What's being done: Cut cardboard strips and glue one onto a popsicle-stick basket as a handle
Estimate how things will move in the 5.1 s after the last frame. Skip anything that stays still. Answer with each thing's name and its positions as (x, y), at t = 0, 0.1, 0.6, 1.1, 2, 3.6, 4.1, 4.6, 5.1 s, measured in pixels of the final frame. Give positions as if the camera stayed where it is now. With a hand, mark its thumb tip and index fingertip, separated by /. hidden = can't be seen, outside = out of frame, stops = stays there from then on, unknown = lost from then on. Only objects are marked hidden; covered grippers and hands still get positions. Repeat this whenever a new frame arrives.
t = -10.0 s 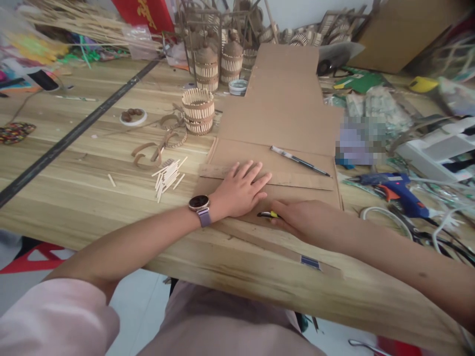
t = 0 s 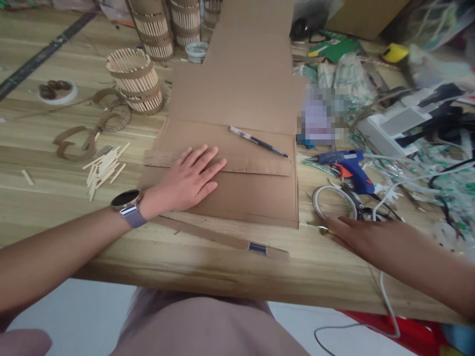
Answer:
yellow and black utility knife: hidden (334, 229) (233, 206) (221, 204) (222, 205) (293, 221) (318, 224) (348, 227) (301, 250)
left hand: (216, 182)/(225, 161) (216, 182)/(225, 160) (208, 167)/(216, 151) (209, 167)/(218, 157) (212, 171)/(219, 161) (213, 179)/(221, 160) (214, 179)/(222, 161) (213, 178)/(221, 160) (196, 172)/(205, 155)

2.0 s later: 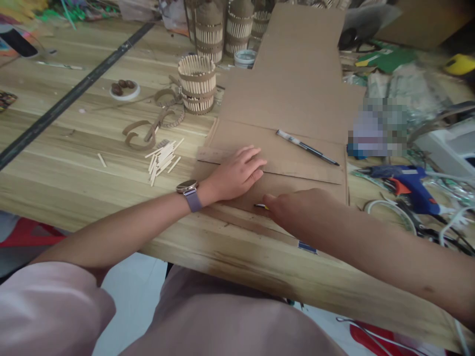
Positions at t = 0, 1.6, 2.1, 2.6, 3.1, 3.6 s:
yellow and black utility knife: (265, 207) (339, 233) (370, 239) (407, 247) (368, 262) (293, 231)
left hand: (261, 172)/(264, 163) (260, 180)/(266, 163) (260, 180)/(267, 163) (259, 179)/(266, 163) (249, 171)/(255, 156) (208, 161)/(216, 149)
right hand: (289, 210)/(272, 212) (366, 230)/(333, 222) unknown

